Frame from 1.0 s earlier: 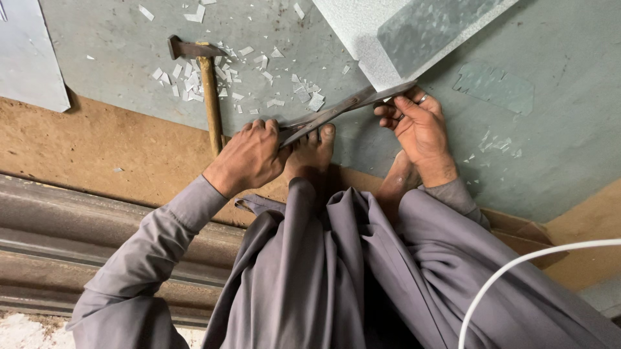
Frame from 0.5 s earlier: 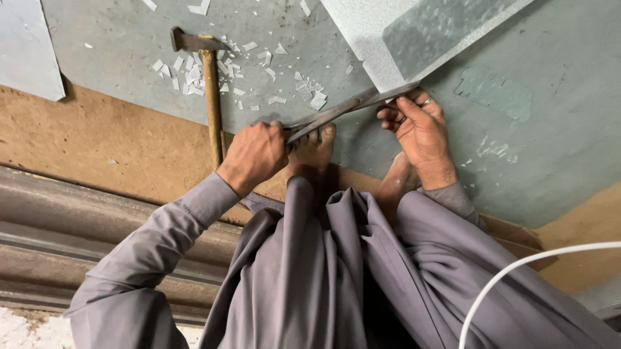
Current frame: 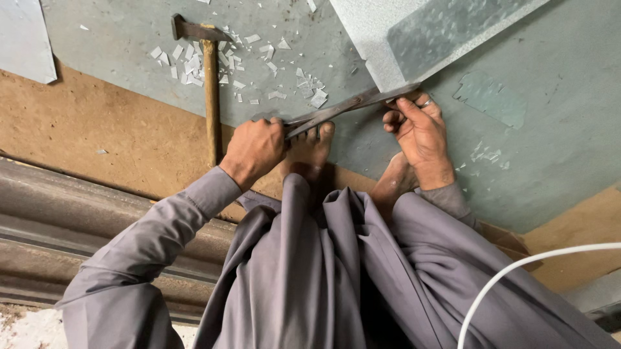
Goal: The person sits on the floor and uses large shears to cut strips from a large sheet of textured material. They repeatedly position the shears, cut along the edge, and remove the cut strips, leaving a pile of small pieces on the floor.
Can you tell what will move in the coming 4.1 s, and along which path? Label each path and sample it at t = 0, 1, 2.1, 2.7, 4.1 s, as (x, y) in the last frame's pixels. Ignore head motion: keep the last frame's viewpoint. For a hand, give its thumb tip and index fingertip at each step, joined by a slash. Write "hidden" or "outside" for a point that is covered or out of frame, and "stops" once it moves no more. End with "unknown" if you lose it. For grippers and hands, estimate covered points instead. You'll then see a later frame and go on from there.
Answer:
large metal shears: (338, 110) (260, 127) (285, 108) (285, 108) hidden
large textured sheet: (398, 24) (394, 8) outside outside (526, 2)
galvanized metal strip: (454, 22) (463, 4) outside outside (485, 87)
left hand: (282, 143)/(270, 135) (233, 176)/(212, 170) (380, 91)/(374, 104) (332, 143)/(310, 99) (313, 96)/(307, 75)
right hand: (403, 100)/(403, 96) (424, 64)/(424, 67) outside outside (509, 141)/(496, 143)

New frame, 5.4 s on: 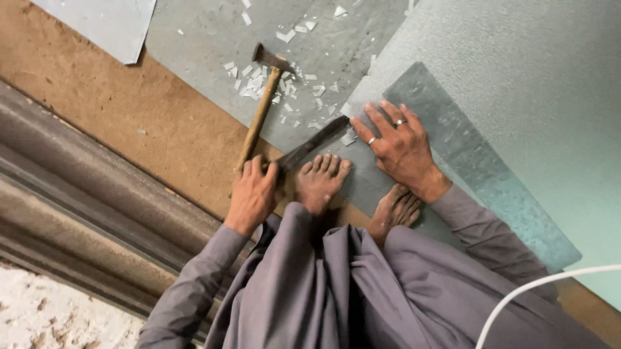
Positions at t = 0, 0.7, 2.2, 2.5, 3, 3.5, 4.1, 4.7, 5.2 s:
large metal shears: (299, 155) (308, 160) (327, 135) (327, 136) (323, 132) (302, 145) (296, 159) stops
large textured sheet: (524, 116) (505, 116) (511, 108) (514, 107) (528, 107) (513, 108) (509, 103) stops
galvanized metal strip: (480, 170) (480, 170) (480, 170) (480, 170) (480, 170) (480, 170) (480, 170) (480, 170) (494, 160)
left hand: (279, 189)/(275, 168) (280, 224)/(287, 211) (303, 187)/(292, 185) (299, 189)/(292, 184) (287, 179)/(280, 177) (297, 157)/(298, 140) (335, 106)/(341, 99) (346, 121)/(347, 109) (260, 120)/(247, 113)
right hand: (380, 138)/(354, 118) (376, 135)/(348, 118) (380, 129)/(356, 114) (374, 129)/(355, 113) (385, 130)/(354, 114) (382, 128)/(353, 110) (372, 124)/(353, 112) (366, 123)/(357, 113) (388, 97)/(405, 65)

